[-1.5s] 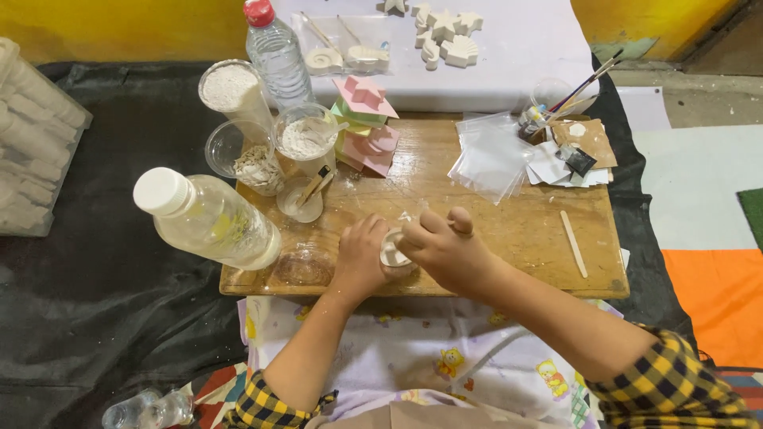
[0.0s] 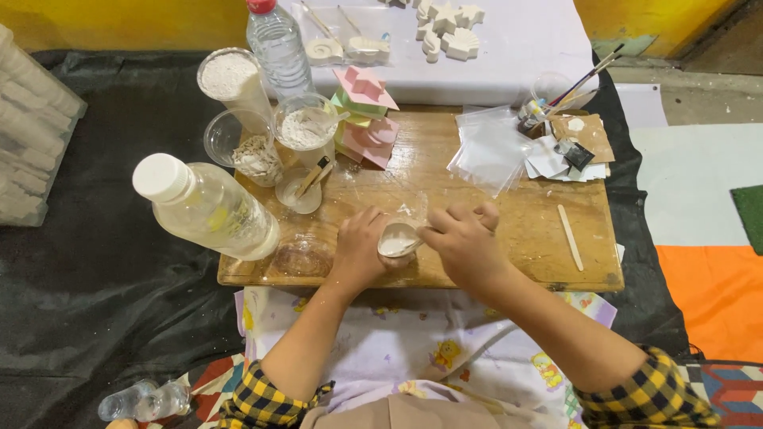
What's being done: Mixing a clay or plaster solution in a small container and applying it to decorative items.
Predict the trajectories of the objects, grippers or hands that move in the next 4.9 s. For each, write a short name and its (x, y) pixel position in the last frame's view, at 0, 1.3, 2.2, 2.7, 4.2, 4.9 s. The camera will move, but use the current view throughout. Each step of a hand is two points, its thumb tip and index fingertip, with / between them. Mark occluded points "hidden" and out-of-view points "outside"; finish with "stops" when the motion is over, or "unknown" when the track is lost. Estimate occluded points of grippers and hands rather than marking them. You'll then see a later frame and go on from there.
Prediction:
small whisk with black-tipped handle: (411, 242) (399, 227) (419, 226) (419, 226) (396, 225) (413, 238)
pink starfish silicone mold: (365, 89) (365, 89) (368, 72) (464, 164) (482, 209) (482, 209)
right hand: (435, 233)/(433, 241) (418, 215)/(416, 225) (398, 92)/(404, 93) (492, 171)/(489, 173) (421, 221)/(416, 222) (450, 247)/(430, 225)

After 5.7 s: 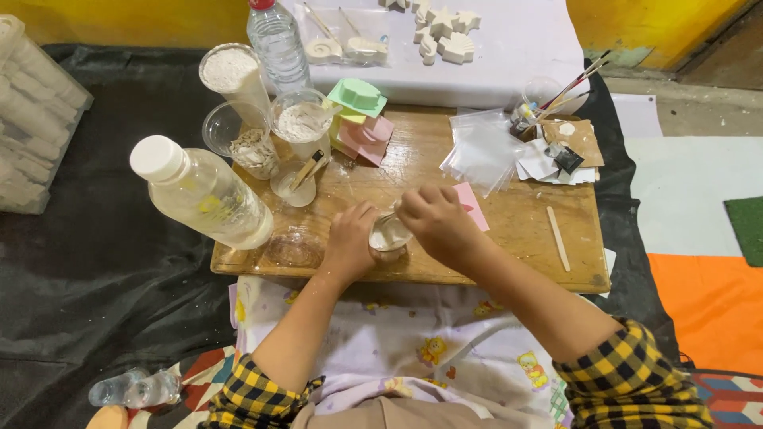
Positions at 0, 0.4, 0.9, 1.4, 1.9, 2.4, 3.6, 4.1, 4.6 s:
small clear mixing cup: (389, 236) (388, 238) (387, 237) (382, 232) (405, 212) (424, 205) (437, 204) stops
small whisk with black-tipped handle: (389, 219) (390, 220) (386, 221) (400, 218) (424, 197) (441, 194) (448, 198) stops
left hand: (397, 247)/(384, 223) (396, 246)/(389, 221) (398, 245)/(387, 222) (404, 253)/(390, 221) (407, 233)/(407, 201) (421, 231)/(423, 193) (427, 226)/(432, 195) (425, 224)/(430, 193) (419, 227)/(427, 192)
right hand: (408, 218)/(408, 218) (405, 218)/(406, 220) (409, 212)/(405, 217) (423, 204)/(423, 212) (452, 186)/(451, 192) (466, 187)/(464, 192) stops

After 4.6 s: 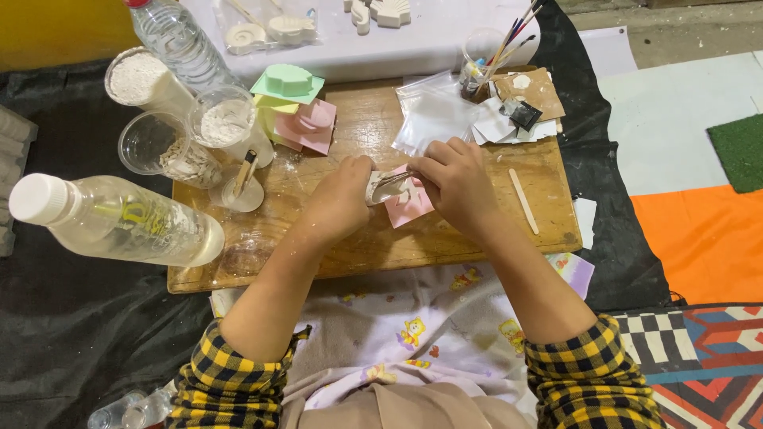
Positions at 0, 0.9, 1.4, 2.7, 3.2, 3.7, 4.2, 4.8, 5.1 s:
small clear mixing cup: (383, 187) (383, 186) (384, 186) (386, 185) (381, 182) (348, 219) (344, 216) stops
small whisk with black-tipped handle: (395, 179) (396, 178) (397, 178) (399, 178) (396, 175) (353, 206) (355, 199) stops
left hand: (369, 215)/(372, 177) (366, 209)/(371, 178) (363, 204)/(370, 179) (364, 205)/(370, 178) (379, 210)/(373, 169) (370, 233)/(348, 204) (364, 247)/(330, 209) (365, 244)/(329, 208) (351, 250)/(320, 225)
right hand: (412, 168)/(412, 171) (413, 169)/(415, 170) (415, 169)/(417, 171) (417, 170)/(419, 172) (414, 162)/(417, 164) (362, 191)/(359, 188) (439, 191)/(441, 189) (437, 197)/(433, 185) (438, 196)/(433, 184)

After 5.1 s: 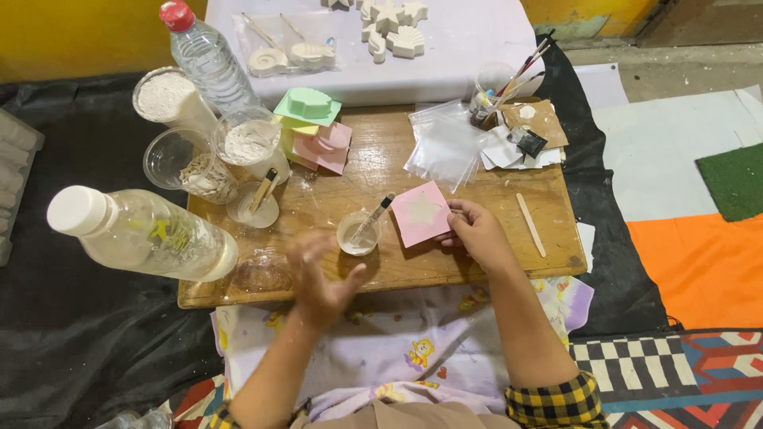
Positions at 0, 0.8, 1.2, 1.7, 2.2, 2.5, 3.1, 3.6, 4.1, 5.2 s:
pink starfish silicone mold: (422, 213) (419, 213) (417, 214) (418, 214) (419, 214) (418, 213) (410, 196) (393, 170) (388, 151) (386, 142)
left hand: (368, 267)/(339, 242) (413, 260)/(399, 226) (414, 257)/(401, 223) (415, 260)/(402, 221) (414, 260)/(401, 222) (406, 256)/(399, 222) (418, 243)/(395, 205) (421, 220)/(384, 185) (415, 190)/(375, 171) (425, 194)/(377, 168)
right hand: (450, 217)/(444, 204) (445, 211)/(437, 193) (443, 215)/(432, 201) (447, 215)/(432, 201) (452, 206)/(438, 195) (440, 201)/(429, 195) (429, 185)/(418, 179) (404, 158)/(395, 156) (404, 135)/(398, 134) (421, 132)/(413, 130)

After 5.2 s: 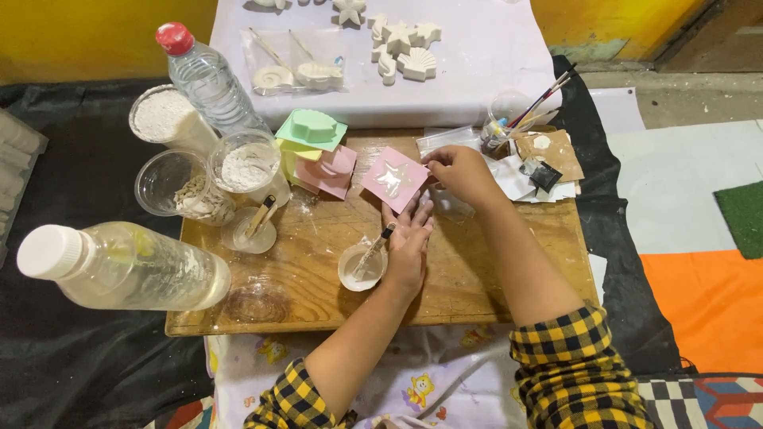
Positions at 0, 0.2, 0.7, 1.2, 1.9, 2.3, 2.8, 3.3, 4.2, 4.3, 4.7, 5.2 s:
small clear mixing cup: (362, 266) (362, 266) (362, 266) (343, 272) stops
pink starfish silicone mold: (395, 179) (396, 179) (366, 188) stops
clear plastic spoon: (273, 156) (273, 156) (273, 156) (273, 156) (258, 151) (269, 151) (281, 140) (290, 138) (308, 133) (328, 150) (373, 250) (358, 271)
left hand: (433, 230)/(384, 198) (434, 231)/(385, 203) (401, 333)/(374, 319) (352, 305)/(334, 248) (356, 305)/(338, 261) (350, 300)/(338, 256) (345, 299)/(335, 262) (348, 296)/(335, 262) (353, 300)/(335, 258) (356, 300)/(341, 258) stops
right hand: (432, 165)/(423, 162) (440, 170)/(434, 165) (416, 256)/(398, 256) (396, 263)/(379, 257) (239, 138)/(244, 142) (256, 130)/(260, 148) (300, 116)/(282, 133) (318, 114)/(299, 129) (361, 105)/(344, 117) (381, 123)/(363, 133) (417, 221)/(405, 233) (361, 289)/(362, 295)

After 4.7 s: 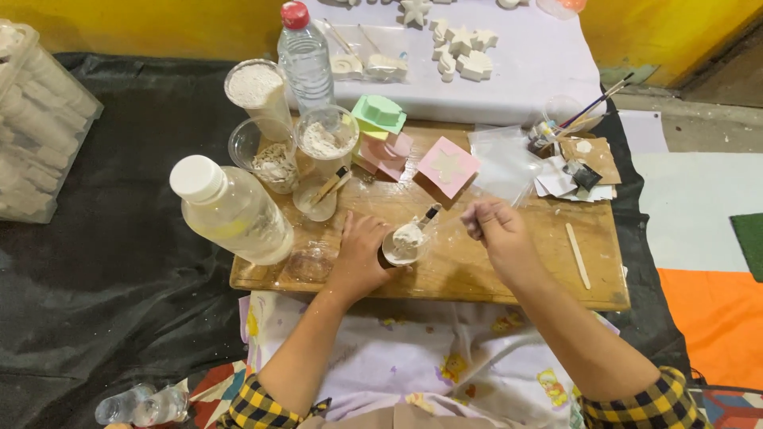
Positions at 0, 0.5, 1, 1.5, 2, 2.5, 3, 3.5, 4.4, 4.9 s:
clear plastic spoon: (427, 230) (419, 244) (361, 118) (351, 133) (360, 127) (364, 125) (408, 185) (420, 244) (339, 133) hidden
left hand: (412, 271)/(398, 233) (415, 275)/(395, 233) (409, 273)/(392, 232) (408, 272)/(396, 230) (404, 274)/(396, 235) (402, 272)/(394, 236) (408, 274)/(397, 235) (416, 272)/(397, 234) (399, 276)/(365, 253) (296, 220)/(202, 210)
right hand: (483, 201)/(469, 213) (433, 255)/(432, 261) (389, 94)/(375, 113) (367, 107)/(356, 127) (397, 100)/(378, 115) (403, 103)/(386, 115) (470, 156)/(459, 168) (439, 247)/(433, 250) (350, 118)/(345, 130) (202, 219)/(179, 152)

